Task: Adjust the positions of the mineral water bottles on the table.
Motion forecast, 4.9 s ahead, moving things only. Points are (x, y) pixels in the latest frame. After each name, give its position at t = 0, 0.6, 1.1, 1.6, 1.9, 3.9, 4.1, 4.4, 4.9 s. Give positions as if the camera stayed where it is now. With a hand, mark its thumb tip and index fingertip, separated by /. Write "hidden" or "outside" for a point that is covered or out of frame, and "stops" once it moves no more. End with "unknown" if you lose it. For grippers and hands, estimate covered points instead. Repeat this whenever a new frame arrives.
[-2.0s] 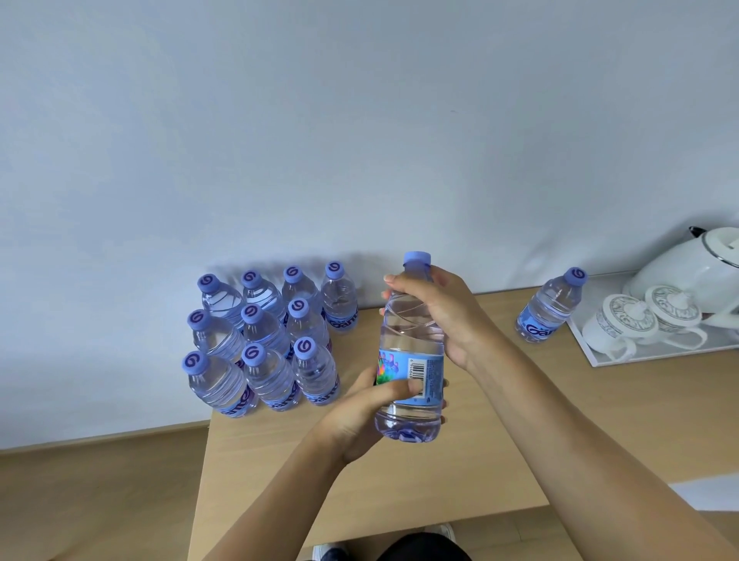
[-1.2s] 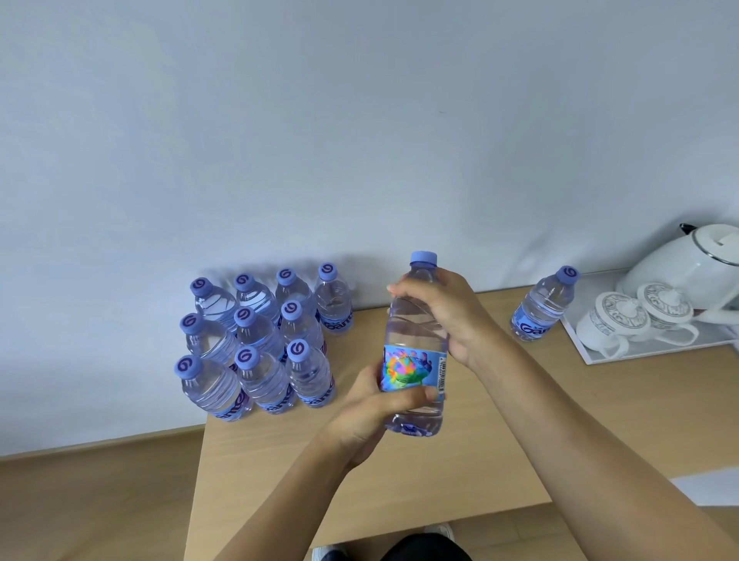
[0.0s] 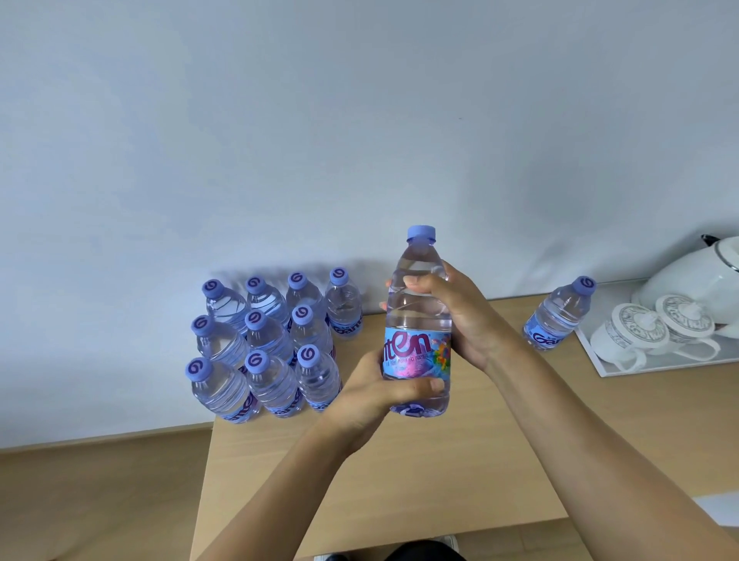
clear water bottle with blue cap: (418, 324) (416, 313) (416, 313) (415, 311) (402, 320) (359, 329) stops
left hand: (442, 392)/(439, 362) (433, 376)/(433, 350) (448, 375)/(430, 347) (441, 375)/(429, 348) (429, 379)/(412, 352) unknown
right hand: (403, 285)/(398, 275) (406, 267)/(394, 271) (400, 270)/(402, 271) (409, 267)/(401, 270) (399, 281)/(394, 285) (360, 341)/(355, 305) stops

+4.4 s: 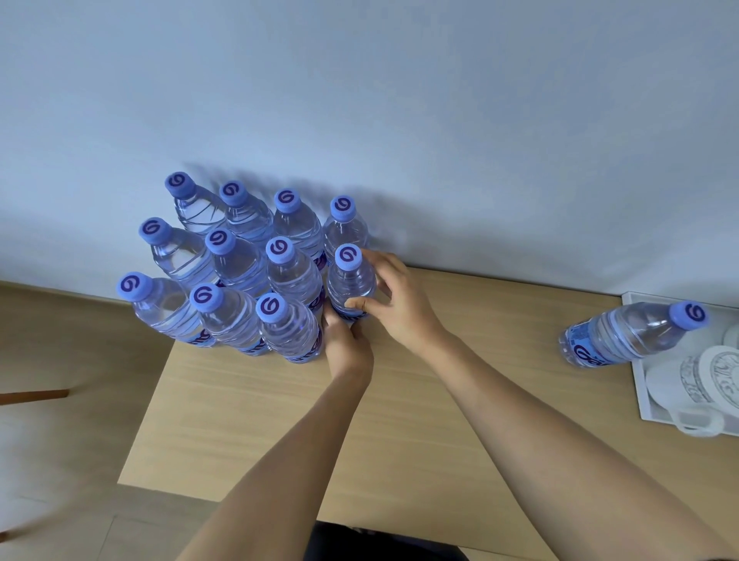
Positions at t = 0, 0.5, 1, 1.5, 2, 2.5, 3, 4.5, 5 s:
clear water bottle with blue cap: (626, 334) (626, 334) (626, 334) (626, 334) (626, 334) (628, 336) (599, 340) (449, 335) (460, 324)
left hand: (352, 325)/(337, 296) (350, 325)/(338, 297) (355, 327)/(345, 304) (384, 360)/(356, 325) (526, 354)/(500, 311) (531, 356)/(507, 318) (500, 372)/(474, 330) (444, 516)/(436, 375) (459, 520)/(445, 370)
right hand: (348, 301)/(357, 253) (347, 301)/(355, 252) (352, 304)/(362, 254) (404, 317)/(427, 273) (614, 312)/(640, 281) (647, 321)/(684, 305) (598, 317)/(611, 320) (441, 243)/(464, 220) (449, 233)/(488, 210)

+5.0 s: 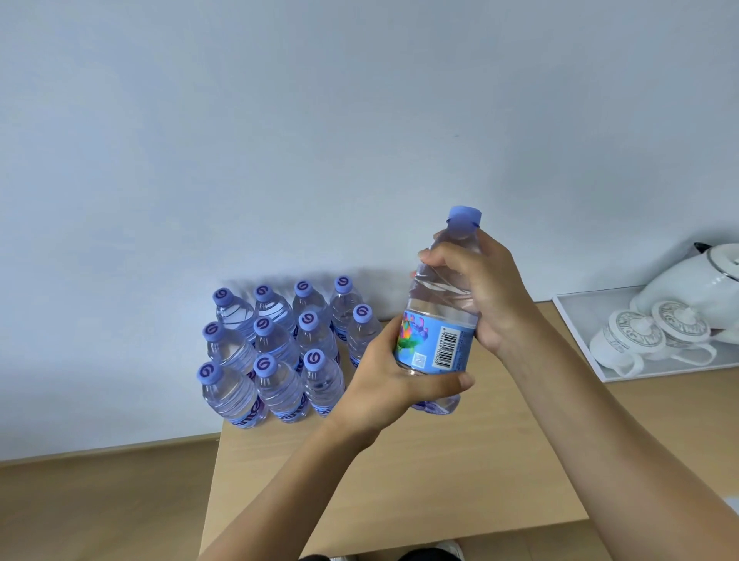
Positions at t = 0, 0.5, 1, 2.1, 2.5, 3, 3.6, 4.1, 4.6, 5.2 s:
clear water bottle with blue cap: (441, 312) (433, 312) (447, 315) (439, 304) (441, 304) (429, 302) (420, 302) (423, 308) (403, 323) (387, 349)
left hand: (469, 386)/(441, 336) (462, 384)/(434, 338) (473, 395)/(457, 347) (474, 379)/(443, 332) (468, 384)/(448, 334) (464, 377)/(431, 327) (452, 374)/(432, 335) (441, 378)/(431, 337) (423, 387)/(413, 352) (408, 413)/(393, 374)
right hand: (421, 260)/(434, 248) (405, 254)/(427, 247) (433, 262)/(437, 246) (423, 259)/(436, 237) (428, 268)/(430, 241) (406, 260)/(419, 235) (400, 257)/(407, 234) (405, 268)/(402, 242) (380, 278)/(385, 272) (375, 319)/(369, 306)

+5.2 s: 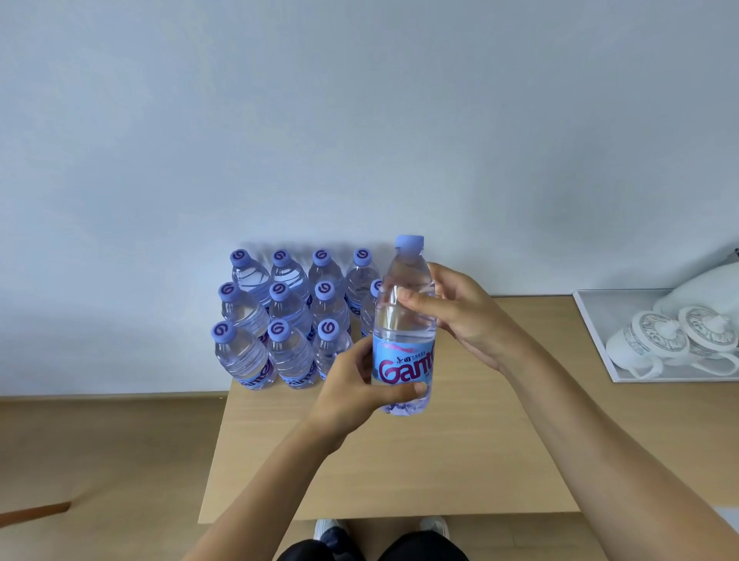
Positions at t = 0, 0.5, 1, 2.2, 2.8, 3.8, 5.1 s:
clear water bottle with blue cap: (405, 326) (388, 370) (383, 376) (386, 350) (387, 349) (376, 350) (379, 351)
left hand: (424, 391)/(410, 351) (399, 416)/(383, 367) (394, 402)/(369, 368) (338, 397)/(329, 390) (256, 382)/(224, 361) (269, 373)/(246, 344) (238, 348)/(241, 307)
right hand: (399, 294)/(392, 281) (384, 385)/(384, 339) (378, 389)/(382, 349) (376, 370)/(395, 326) (371, 372)/(393, 335) (362, 373)/(381, 338) (393, 338)/(383, 302)

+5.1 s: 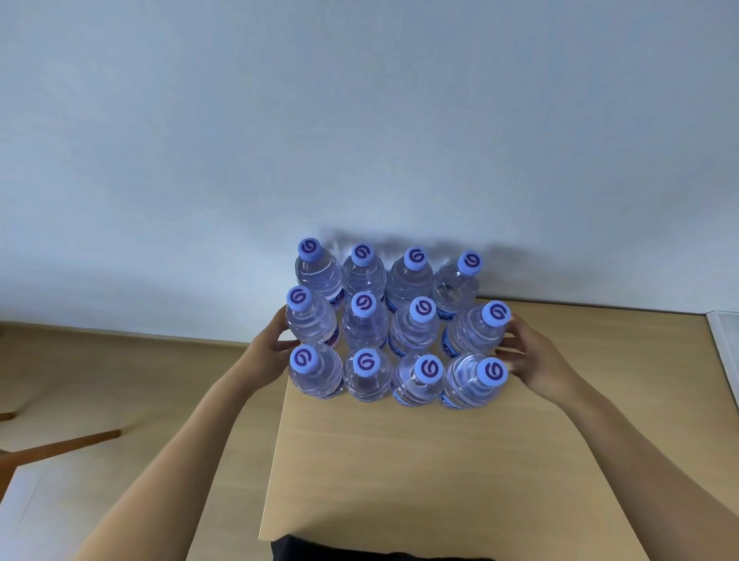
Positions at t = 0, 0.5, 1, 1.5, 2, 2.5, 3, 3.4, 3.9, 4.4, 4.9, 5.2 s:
clear water bottle with blue cap: (315, 370) (315, 370) (315, 370) (315, 370) (315, 370) (315, 370) (315, 370) (316, 378) (319, 370) (318, 390) stops
left hand: (299, 353)/(303, 304) (307, 350)/(314, 304) (307, 348)/(314, 304) (299, 303)/(302, 265) (301, 304)/(307, 267) (279, 318)/(281, 304) (284, 365)/(298, 352) (311, 389)/(326, 347) (314, 391)/(320, 353) (348, 396)/(371, 334) (366, 385)/(387, 358) (367, 387)/(383, 358)
right hand: (490, 364)/(485, 321) (489, 353)/(476, 319) (483, 346)/(475, 324) (478, 310)/(469, 271) (477, 309)/(467, 277) (490, 315)/(474, 285) (513, 384)/(532, 353) (329, 434)/(352, 408) (307, 396)/(335, 390) (352, 404)/(383, 399) stops

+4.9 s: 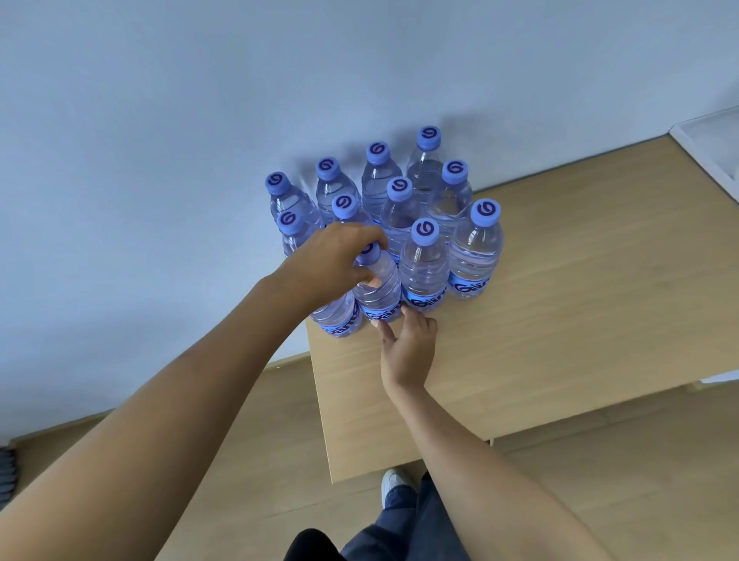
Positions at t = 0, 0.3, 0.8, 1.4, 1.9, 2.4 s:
clear water bottle with blue cap: (424, 265) (424, 265) (430, 273) (437, 281) stops
left hand: (374, 275)/(384, 244) (376, 276)/(381, 245) (446, 256)/(439, 221) (450, 254)/(450, 216) (488, 231)/(478, 212) (489, 230)/(483, 200)
right hand: (373, 321)/(397, 305) (376, 321)/(402, 310) (415, 308)/(445, 293) (434, 308)/(458, 297) (462, 291)/(483, 263) (473, 301)/(480, 263)

